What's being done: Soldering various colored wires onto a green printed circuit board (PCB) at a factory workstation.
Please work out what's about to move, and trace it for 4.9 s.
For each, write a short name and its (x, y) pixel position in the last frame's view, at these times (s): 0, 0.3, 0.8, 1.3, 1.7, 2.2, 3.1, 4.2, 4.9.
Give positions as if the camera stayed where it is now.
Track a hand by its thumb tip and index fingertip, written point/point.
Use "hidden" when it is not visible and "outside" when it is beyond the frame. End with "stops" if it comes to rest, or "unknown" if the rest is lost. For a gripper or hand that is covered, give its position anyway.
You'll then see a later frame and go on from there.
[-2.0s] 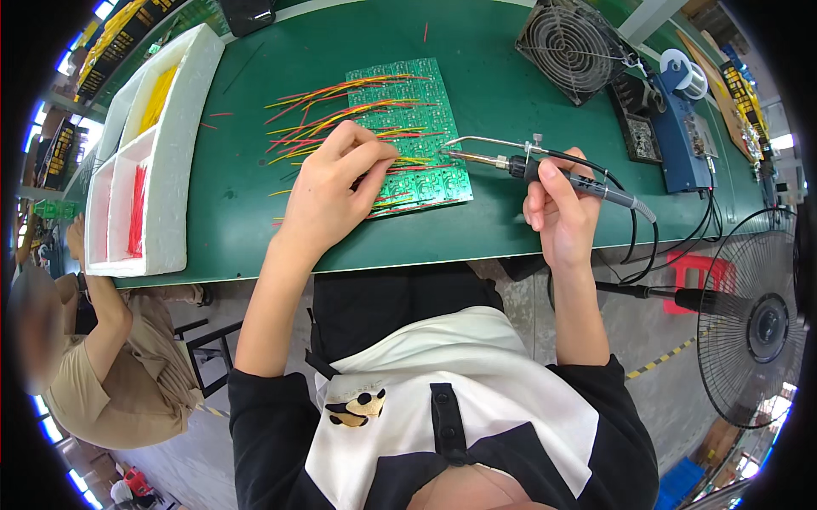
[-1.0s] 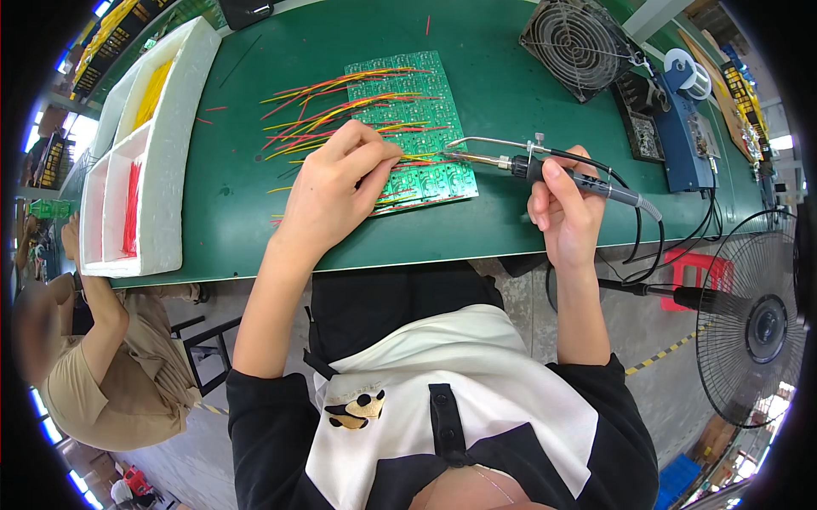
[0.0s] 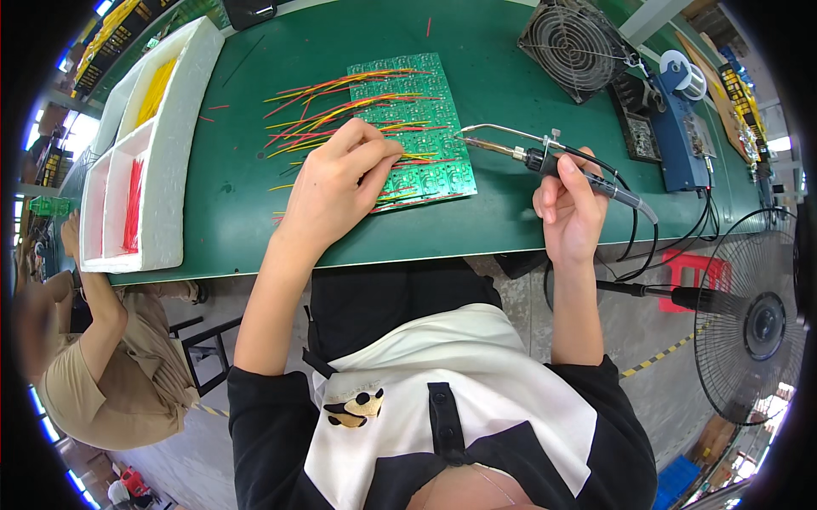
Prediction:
soldering iron with solder feed tube: (559, 167) (565, 165) (567, 179) (563, 189) (548, 171) (544, 177) (546, 179) (560, 176) (587, 155)
green circuit board panel with wires: (411, 129) (411, 129) (411, 129) (408, 108) (404, 124) stops
yellow wire: (411, 156) (405, 156) (286, 183) (421, 163) (415, 161) (416, 162) (417, 160) (419, 162) hidden
left hand: (390, 158)/(396, 152) (388, 160)/(389, 152) (263, 199)/(263, 196) (397, 169)/(403, 162) (395, 171)/(401, 161) (395, 174)/(400, 163) (399, 176)/(402, 164) (395, 175)/(400, 162) (390, 214)/(394, 197)
right hand: (569, 158)/(567, 165) (573, 159)/(570, 165) (576, 171)/(575, 176) (572, 182)/(572, 189) (555, 162)/(555, 166) (551, 167)/(554, 176) (552, 171)/(558, 181) (573, 169)/(564, 176) (606, 155)/(592, 151)

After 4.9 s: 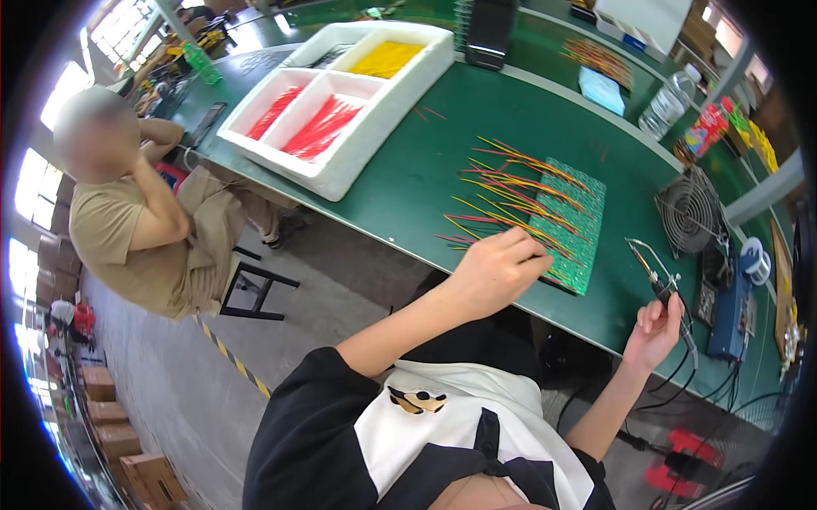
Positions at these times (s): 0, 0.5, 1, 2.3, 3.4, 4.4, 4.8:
bunch of red wires: hidden hidden (318, 85) (335, 93) hidden hidden (551, 124)
left hand: (532, 270)/(545, 259) (338, 122)/(332, 118) (317, 81)/(321, 86) (343, 112)/(337, 110) (321, 102)/(316, 102) (351, 52)/(349, 40) (546, 136)/(542, 135)

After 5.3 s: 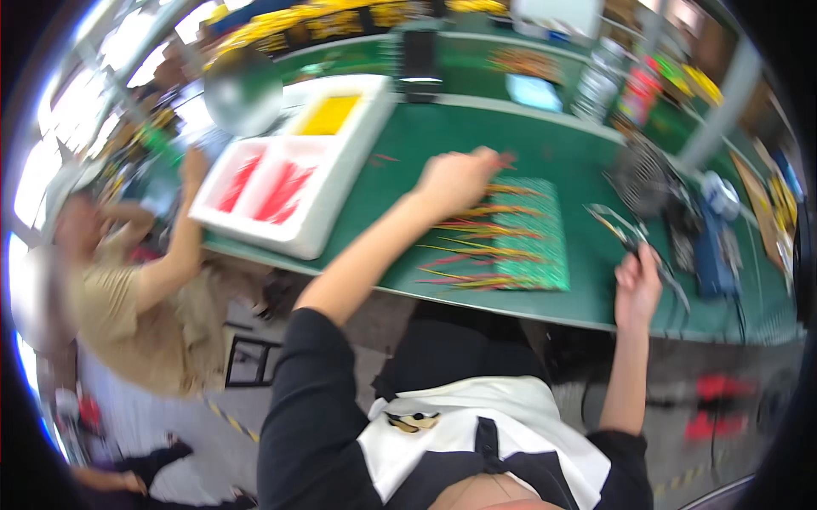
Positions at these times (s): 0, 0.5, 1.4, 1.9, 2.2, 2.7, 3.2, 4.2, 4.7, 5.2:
soldering iron with solder feed tube: (637, 247) (615, 202) (605, 205) (602, 207) (604, 206) (610, 204) (622, 217) (614, 228) stops
bunch of red wires: (503, 161) (508, 166) (502, 185) (502, 187) (502, 188) (505, 187) (476, 133) (517, 206) stops
left hand: (485, 172)/(490, 162) (509, 180)/(507, 174) (501, 187)/(504, 185) (501, 188)/(505, 186) (503, 189)/(506, 185) (503, 190)/(507, 185) (484, 148)/(481, 148) (507, 207)/(514, 204) stops
right hand: (646, 245)/(641, 247) (616, 193)/(613, 197) (609, 196)/(606, 198) (605, 199)/(605, 203) (607, 197)/(605, 201) (615, 196)/(611, 200) (629, 210)/(624, 214) (620, 220)/(615, 222) (613, 220)/(616, 229) unknown

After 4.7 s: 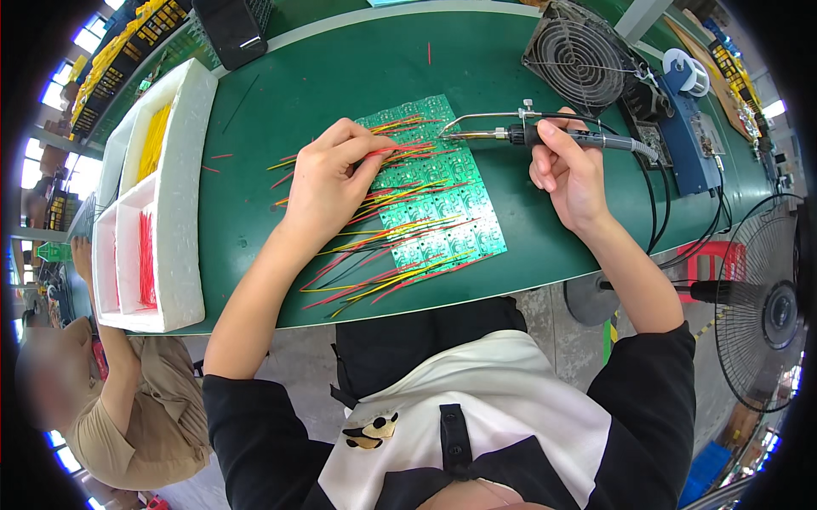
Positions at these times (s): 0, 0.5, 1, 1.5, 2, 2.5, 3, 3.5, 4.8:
soldering iron with solder feed tube: (541, 136) (543, 134) (544, 132) (563, 133) (565, 156) (566, 161) (558, 167) (556, 170) (582, 206)
bunch of red wires: (393, 150) (393, 152) (393, 150) (321, 127) (403, 184) (395, 198) (395, 199) (395, 201) (423, 221)
left hand: (376, 155)/(389, 145) (377, 155)/(390, 145) (381, 153)/(390, 146) (305, 135)/(310, 127) (397, 179)/(403, 170) (389, 189)/(398, 180) (390, 187)/(397, 179) (390, 190)/(397, 178) (409, 220)/(409, 216)

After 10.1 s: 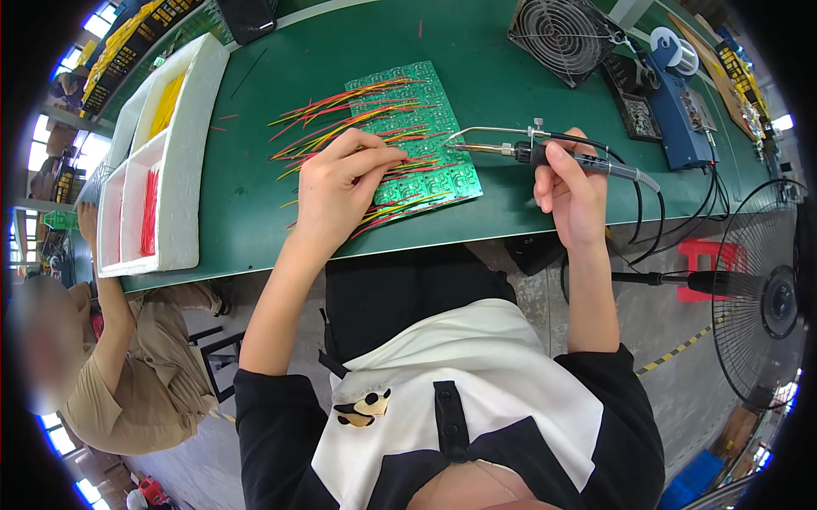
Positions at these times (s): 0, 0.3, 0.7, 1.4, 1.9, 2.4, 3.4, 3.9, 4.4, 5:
soldering iron with solder feed tube: (549, 156) (543, 158) (553, 155) (564, 184) (553, 191) (549, 192) (550, 190) (556, 190) (552, 192) (561, 187)
bunch of red wires: (405, 166) (404, 167) (395, 167) (407, 199) (411, 198) (412, 198) stops
left hand: (389, 161)/(399, 154) (384, 165)/(398, 153) (381, 161)/(389, 154) (389, 205)/(403, 191) (385, 211)/(401, 192) (384, 212)/(401, 192) (384, 211)/(402, 190) (391, 220)/(410, 197) stops
right hand: (556, 146)/(556, 153) (547, 148)/(549, 155) (558, 144)/(558, 152) (570, 173)/(570, 181) (561, 179)/(562, 186) (553, 181)/(557, 186) (557, 179)/(561, 184) (562, 178)/(567, 185) (558, 181)/(564, 184) (566, 179)/(570, 183)

